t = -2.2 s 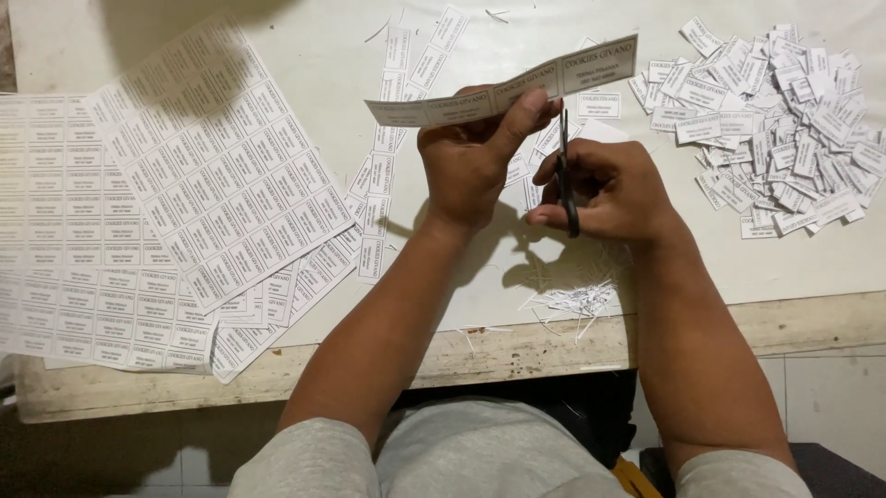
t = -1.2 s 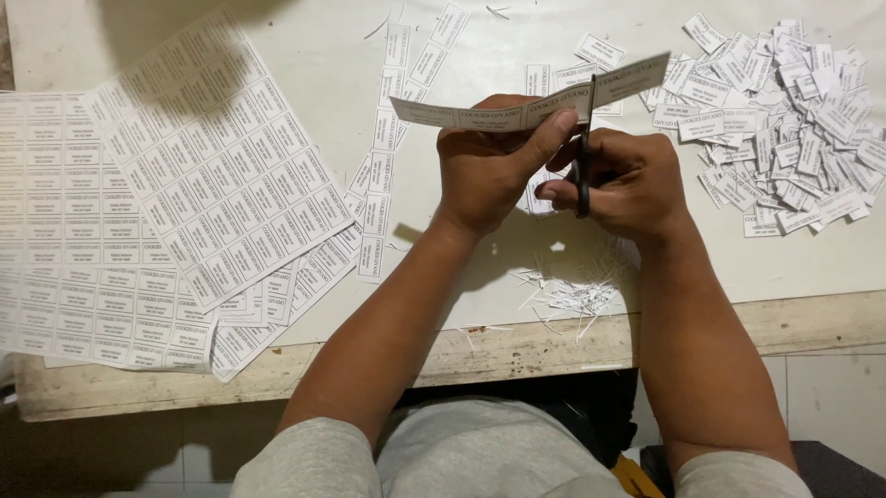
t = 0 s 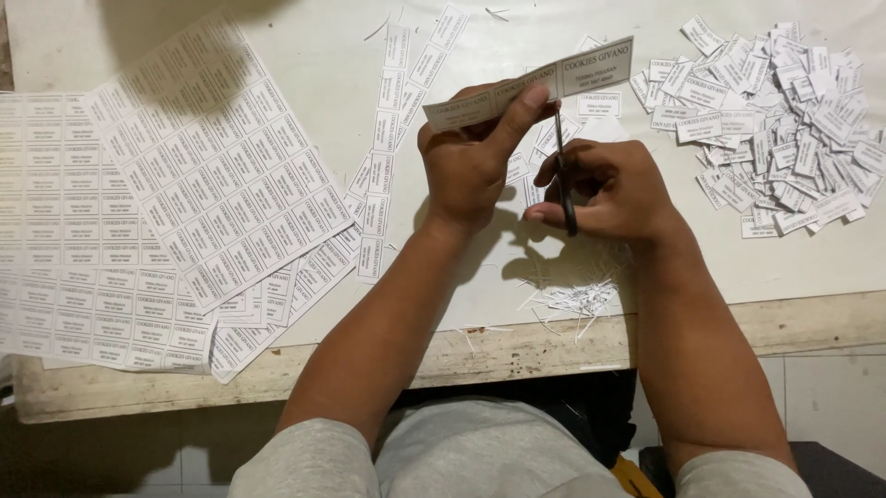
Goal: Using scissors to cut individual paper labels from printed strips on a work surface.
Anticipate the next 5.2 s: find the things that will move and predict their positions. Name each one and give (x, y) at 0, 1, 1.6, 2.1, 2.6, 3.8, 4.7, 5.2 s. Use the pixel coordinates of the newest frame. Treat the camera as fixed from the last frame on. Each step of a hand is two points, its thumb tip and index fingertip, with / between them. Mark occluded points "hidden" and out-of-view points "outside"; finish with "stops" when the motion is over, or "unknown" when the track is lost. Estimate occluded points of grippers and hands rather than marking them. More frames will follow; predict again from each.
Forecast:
black scissors: (562, 166) (590, 140) (663, 103) (606, 144) (575, 157) (675, 98) (656, 101) (647, 106)
printed label strip: (529, 87) (513, 103) (556, 121) (551, 72) (580, 95) hidden hidden hidden
printed label strip: (383, 151) (383, 151) (383, 151) (383, 151) (383, 151) (383, 151) (426, 86) (556, 129)
left hand: (536, 101)/(536, 102) (549, 109)/(560, 100) (570, 131)/(582, 126) (528, 93)/(536, 88) (554, 114)/(561, 110) (495, 78)/(497, 86) (421, 105)/(415, 98) (519, 134)/(528, 128)
right hand: (533, 221)/(544, 188) (545, 178)/(558, 165) (601, 127)/(611, 122) (558, 195)/(567, 161) (540, 213)/(556, 181) (606, 107)/(624, 111) (590, 115)/(609, 114) (590, 144)/(586, 118)

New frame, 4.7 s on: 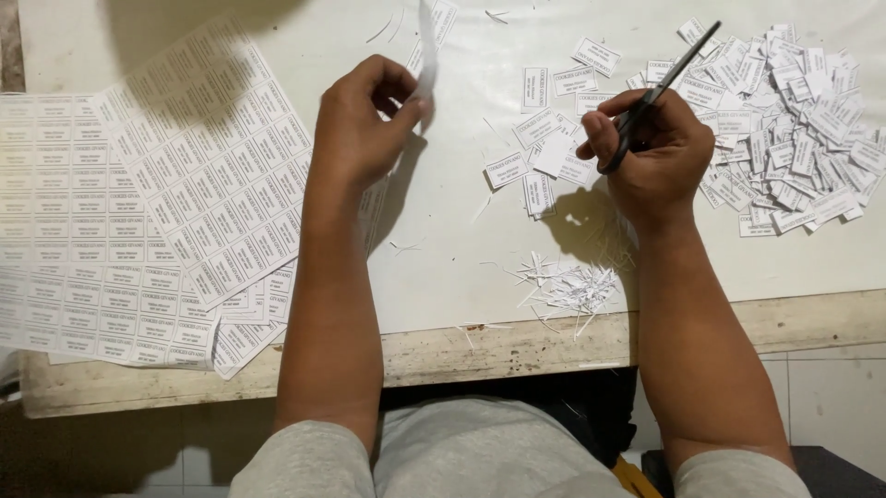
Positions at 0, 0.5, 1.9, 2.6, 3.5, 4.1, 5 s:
black scissors: (651, 100) (642, 105) (711, 98) (562, 163) (565, 154) (565, 152) (656, 105)
printed label strip: (425, 86) (551, 127) (577, 100) (468, 92) (498, 109) (493, 111) (504, 112)
left hand: (421, 105)/(415, 98) (517, 132)/(526, 126) (602, 159)/(613, 145) (504, 93)/(502, 100) (539, 111)/(535, 125) (542, 111)/(537, 123) (567, 121)/(557, 148)
right hand: (587, 114)/(605, 113) (587, 142)/(582, 117) (640, 109)/(640, 127) (526, 211)/(528, 178) (524, 204)/(528, 174) (528, 197)/(535, 172) (587, 125)/(600, 124)

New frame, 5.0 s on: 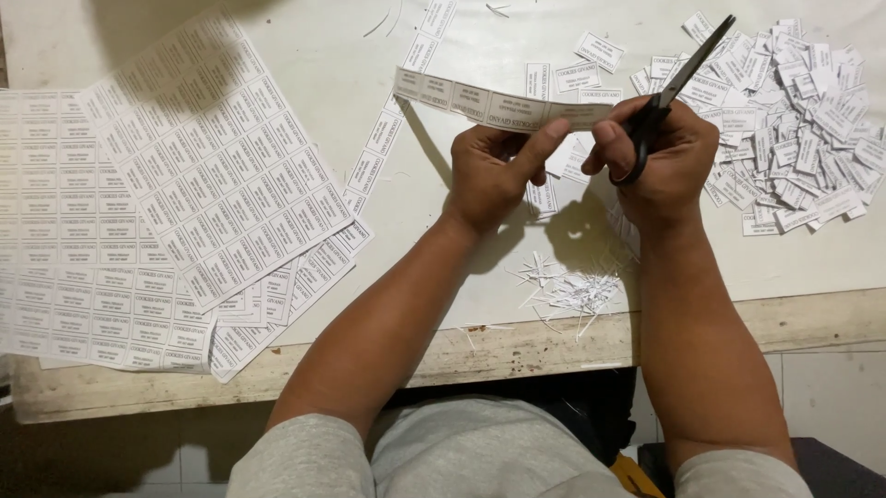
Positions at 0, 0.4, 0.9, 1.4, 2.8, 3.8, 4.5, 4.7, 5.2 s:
black scissors: (663, 104) (662, 103) (565, 162) (575, 151) (572, 148) (671, 102) (564, 159) stops
printed label strip: (509, 111) (474, 97) (492, 106) (498, 118) (495, 124) (502, 123) (501, 111) (508, 116) (509, 120)
left hand: (574, 121)/(562, 147) (519, 100)/(517, 95) (525, 108)/(520, 111) (534, 114)/(524, 115) (533, 116)/(521, 117) (548, 126)/(551, 125) (531, 116)/(534, 132) (548, 113)/(547, 146) (552, 111)/(553, 149)
right hand: (592, 124)/(605, 122) (591, 141)/(612, 110) (535, 207)/(541, 176) (538, 204)/(545, 173) (535, 201)/(545, 177) (608, 118)/(617, 122) (534, 210)/(545, 181) (533, 202)/(545, 176) (532, 199)/(545, 174)

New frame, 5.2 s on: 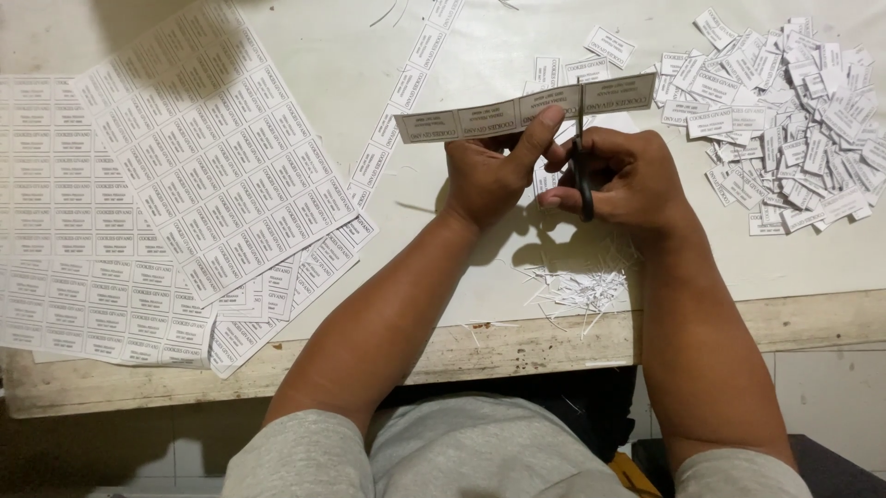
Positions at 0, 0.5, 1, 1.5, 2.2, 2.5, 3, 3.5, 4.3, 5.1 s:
black scissors: (580, 148) (617, 122) (681, 100) (685, 99) (563, 161) (578, 152) (579, 148) (586, 140) (699, 94) (661, 114)
printed label strip: (523, 112) (488, 116) (499, 116) (540, 112) (529, 84) (548, 97) (549, 100) (526, 111) (504, 99) (561, 72)
left hand: (568, 104)/(567, 143) (564, 99)/(560, 138) (569, 130)/(570, 123) (570, 129)/(570, 123) (539, 100)/(543, 116) (557, 118)/(558, 120) (560, 115)/(563, 120) (575, 110)/(569, 140) (551, 113)/(552, 104) (541, 98)/(541, 91)
right hand: (541, 194)/(555, 169) (558, 172)/(571, 137) (615, 122)/(619, 133) (621, 120)/(630, 125) (538, 216)/(550, 188) (543, 207)/(559, 181) (545, 205)/(562, 180) (556, 180)/(570, 167) (631, 113)/(638, 122) (596, 167)/(606, 139)

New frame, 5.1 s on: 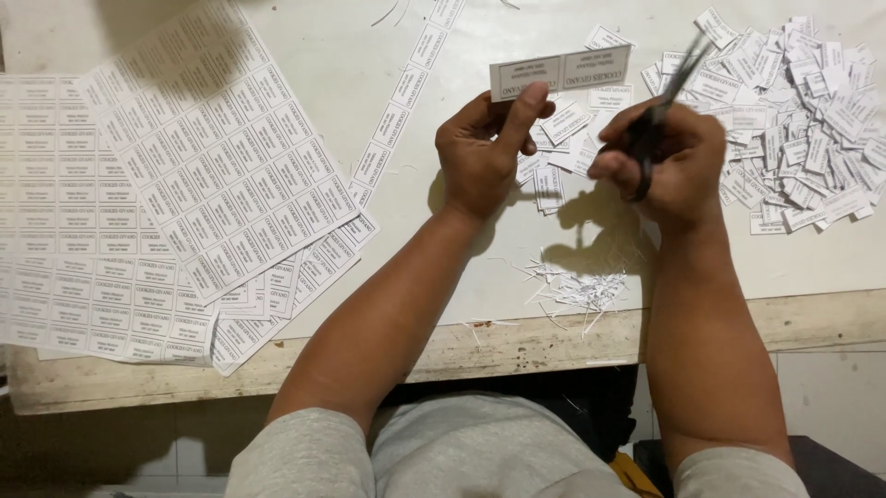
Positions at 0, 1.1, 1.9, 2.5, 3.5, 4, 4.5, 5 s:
black scissors: (660, 113) (583, 146) (585, 143) (587, 136) (632, 106) stops
printed label strip: (561, 72) (586, 90) (588, 91) (558, 100) hidden hidden hidden hidden
printed label strip: (401, 102) (401, 102) (401, 102) (401, 102) (396, 89) (396, 85) (457, 98) (431, 140)
left hand: (540, 98)/(540, 90) (561, 114)/(565, 114) (574, 112)/(574, 116) (573, 114)/(566, 121) (416, 91)/(389, 82) (408, 89)/(394, 83) (468, 112)/(463, 96) (348, 94)/(319, 57)
right hand: (596, 166)/(606, 139) (546, 201)/(557, 176) (540, 195)/(564, 182) (543, 171)/(567, 171) (577, 126)/(589, 125) (572, 129)/(586, 125) stops

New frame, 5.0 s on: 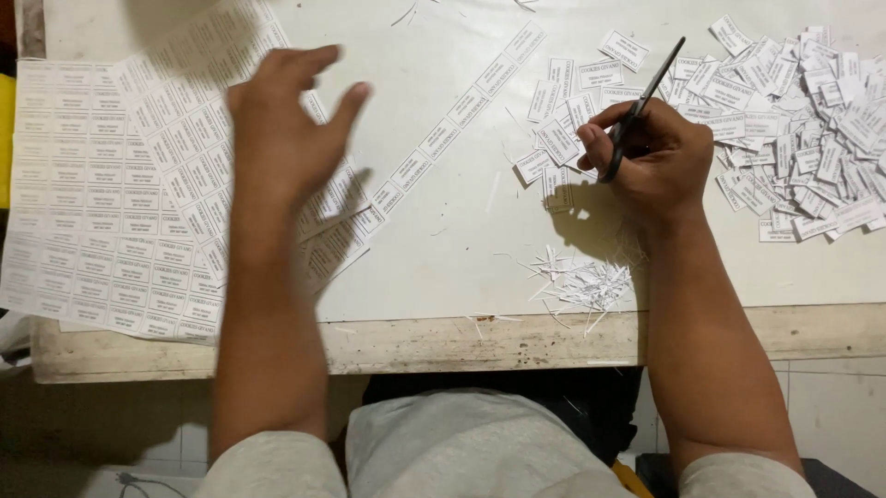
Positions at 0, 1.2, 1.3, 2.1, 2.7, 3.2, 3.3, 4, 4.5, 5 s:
printed label strip: (446, 131) (446, 131) (446, 131) (446, 131) (446, 131) (446, 131) (446, 131) (459, 115) (487, 94) (490, 86)
full printed label sheet: (215, 145) (215, 145) (215, 145) (263, 137) (250, 143) (244, 187) stops
full printed label sheet: (104, 152) (103, 139) (119, 143) stops
full printed label sheet: (118, 286) (139, 275) stops
left hand: (367, 86)/(342, 51) (32, 255)/outside (65, 256)/outside (322, 240)/(316, 248) (271, 257)/(267, 222) (372, 266)/(350, 233) (414, 212)/(399, 184) (442, 132)/(437, 119) (472, 109)/(474, 91) (488, 96)/(478, 85)

